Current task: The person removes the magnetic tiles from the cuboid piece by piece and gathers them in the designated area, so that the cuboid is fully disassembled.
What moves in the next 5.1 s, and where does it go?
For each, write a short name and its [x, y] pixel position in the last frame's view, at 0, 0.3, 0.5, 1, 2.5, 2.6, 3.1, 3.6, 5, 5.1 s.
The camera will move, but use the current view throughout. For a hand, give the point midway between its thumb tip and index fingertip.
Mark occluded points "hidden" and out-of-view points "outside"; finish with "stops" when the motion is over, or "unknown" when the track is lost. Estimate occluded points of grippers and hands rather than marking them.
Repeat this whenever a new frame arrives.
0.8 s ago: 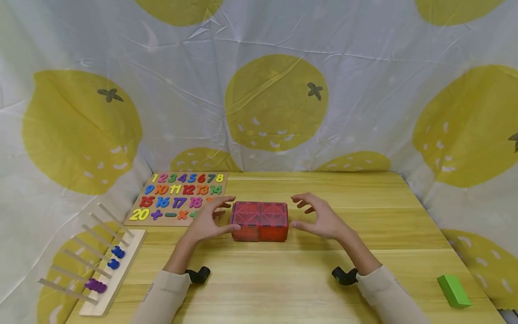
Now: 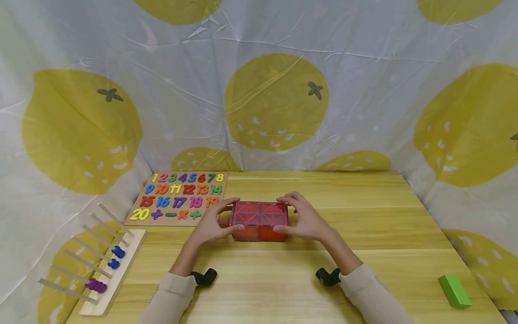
pink square magnetic tile: [274, 213] [274, 213] [273, 213] [274, 212] [290, 200] [296, 198] [318, 186] [319, 191] [309, 186] [309, 186]
right hand: [270, 215] [267, 215] [266, 215] [264, 216] [281, 202] [286, 199] [310, 188] [311, 193] [305, 194] [304, 198]

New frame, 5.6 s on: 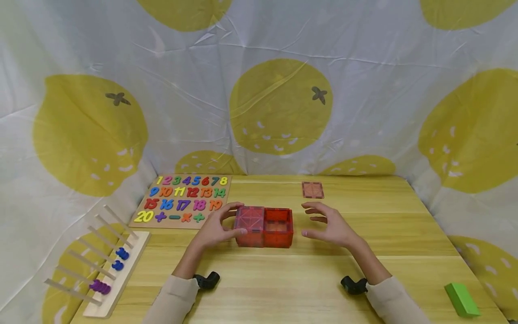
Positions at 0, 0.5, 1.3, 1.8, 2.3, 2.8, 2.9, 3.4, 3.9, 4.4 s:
red square magnetic tile: [291, 228] [291, 228] [291, 228] [292, 226] [304, 221] [325, 203] [330, 200] [340, 195] stops
right hand: [297, 219] [290, 224] [284, 228] [286, 229] [295, 220] [319, 204] [324, 201] [333, 196] [334, 194] [331, 192]

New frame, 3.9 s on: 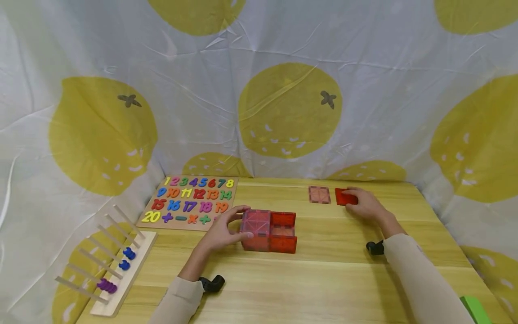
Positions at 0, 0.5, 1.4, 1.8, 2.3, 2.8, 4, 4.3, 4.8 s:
red square magnetic tile: [283, 244] [283, 244] [283, 244] [283, 244] [282, 240] [282, 240] [291, 240] [305, 232] [341, 212]
right hand: [341, 199] [338, 197] [305, 226] [289, 235] [282, 237] [278, 238] [289, 236] [304, 227] [342, 211]

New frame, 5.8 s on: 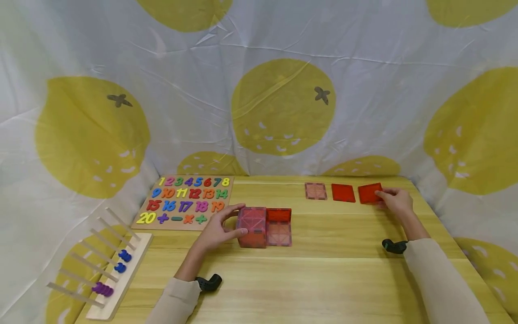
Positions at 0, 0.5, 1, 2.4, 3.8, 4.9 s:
red square magnetic tile: [279, 215] [279, 215] [279, 215] [279, 215] [279, 218] [308, 211]
right hand: [375, 190] [375, 195] [373, 188] [292, 216] [279, 218] [308, 210]

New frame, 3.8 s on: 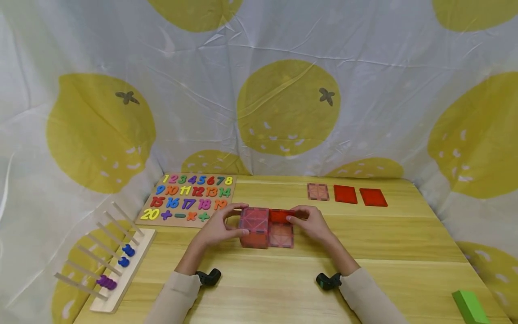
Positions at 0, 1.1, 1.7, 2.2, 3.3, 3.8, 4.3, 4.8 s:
red square magnetic tile: [282, 217] [310, 210] [322, 214] stops
right hand: [282, 217] [310, 210] [323, 210] [324, 211] [303, 219] [285, 228] [279, 233] [271, 235]

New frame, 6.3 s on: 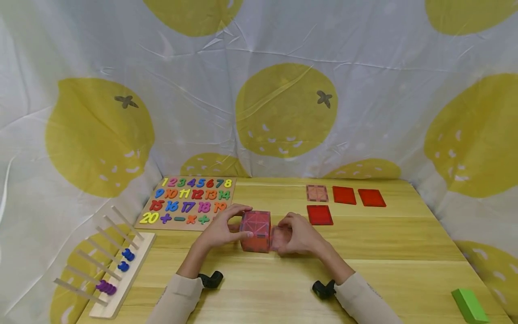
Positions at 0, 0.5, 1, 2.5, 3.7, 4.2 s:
pink square magnetic tile: [282, 238] [292, 234] [318, 226] [349, 216] stops
right hand: [272, 240] [281, 237] [306, 228] [337, 214] [281, 224] [265, 224]

